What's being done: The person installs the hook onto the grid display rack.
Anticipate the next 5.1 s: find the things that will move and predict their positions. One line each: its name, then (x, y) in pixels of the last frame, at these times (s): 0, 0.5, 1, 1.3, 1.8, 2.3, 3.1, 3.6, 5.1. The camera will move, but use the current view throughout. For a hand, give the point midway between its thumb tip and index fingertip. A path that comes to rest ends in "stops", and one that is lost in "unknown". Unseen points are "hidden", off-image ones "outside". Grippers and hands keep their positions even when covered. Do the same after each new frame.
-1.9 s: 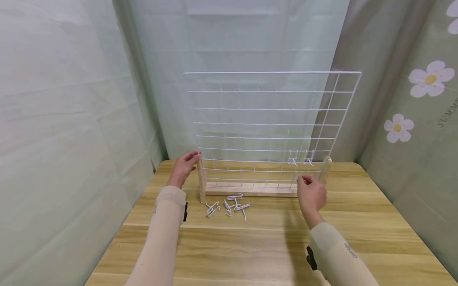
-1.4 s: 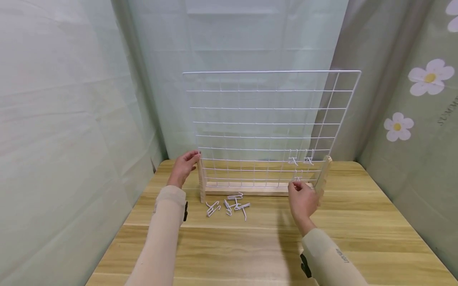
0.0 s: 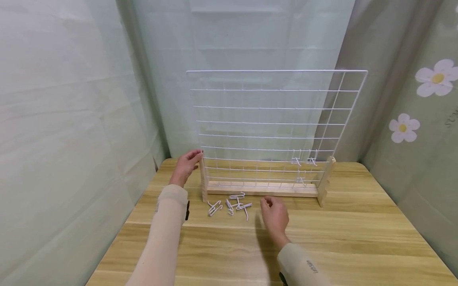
white metal hook: (245, 207) (245, 207) (245, 207) (245, 207) (245, 207) (244, 208) (248, 200) (257, 195) (279, 160)
right hand: (256, 200) (245, 206) (239, 211) (237, 213) (238, 216) (240, 214) (243, 205) (251, 200) (273, 164)

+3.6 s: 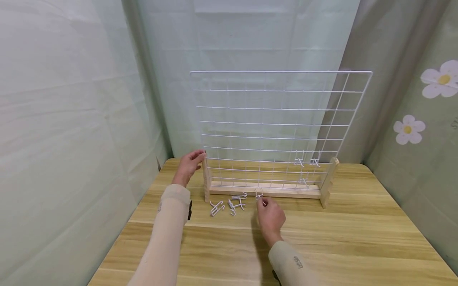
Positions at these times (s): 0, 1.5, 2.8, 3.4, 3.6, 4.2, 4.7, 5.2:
white metal hook: (259, 195) (282, 161) stops
right hand: (253, 200) (276, 164) (274, 164) (279, 161) (280, 157) (309, 135) (338, 125) (349, 133)

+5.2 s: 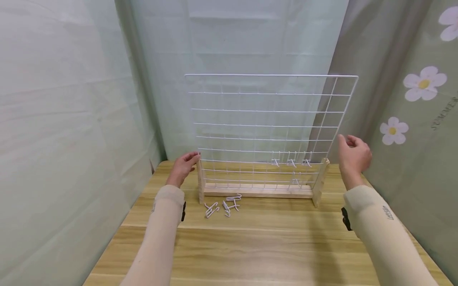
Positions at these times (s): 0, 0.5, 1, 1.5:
right hand: (338, 135) (326, 151) (319, 157) (319, 158)

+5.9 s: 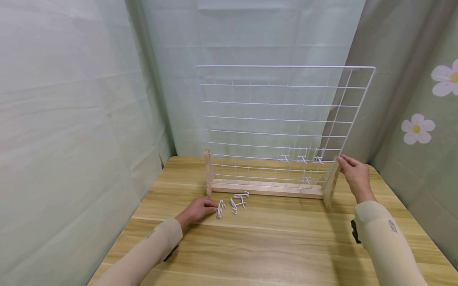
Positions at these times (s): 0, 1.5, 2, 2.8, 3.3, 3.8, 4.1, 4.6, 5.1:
white metal hook: (220, 208) (221, 196) (224, 183) (225, 167) (226, 161) stops
left hand: (209, 210) (211, 198) (215, 186) (216, 169) (217, 163) (218, 164) (219, 165) (220, 165) (215, 171)

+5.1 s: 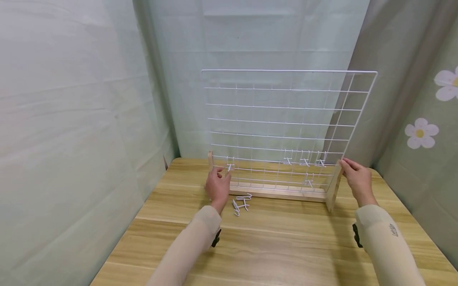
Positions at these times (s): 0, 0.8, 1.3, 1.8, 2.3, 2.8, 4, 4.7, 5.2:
left hand: (218, 172) (222, 193) (228, 203) (227, 207) (217, 202) (218, 204) (222, 207) stops

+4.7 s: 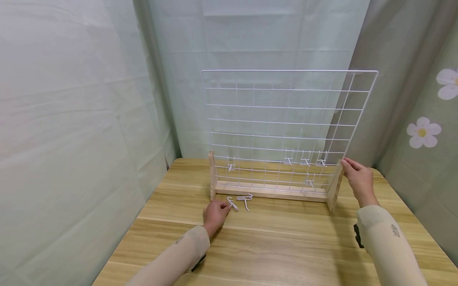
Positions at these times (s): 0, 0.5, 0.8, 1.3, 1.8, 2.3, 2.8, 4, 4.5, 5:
white metal hook: (233, 204) (231, 203) (232, 202) (237, 197) (242, 187) (247, 169) stops
left hand: (222, 208) (221, 207) (223, 206) (229, 200) (237, 188) (239, 172) (238, 167) (228, 190) (236, 201) (238, 204)

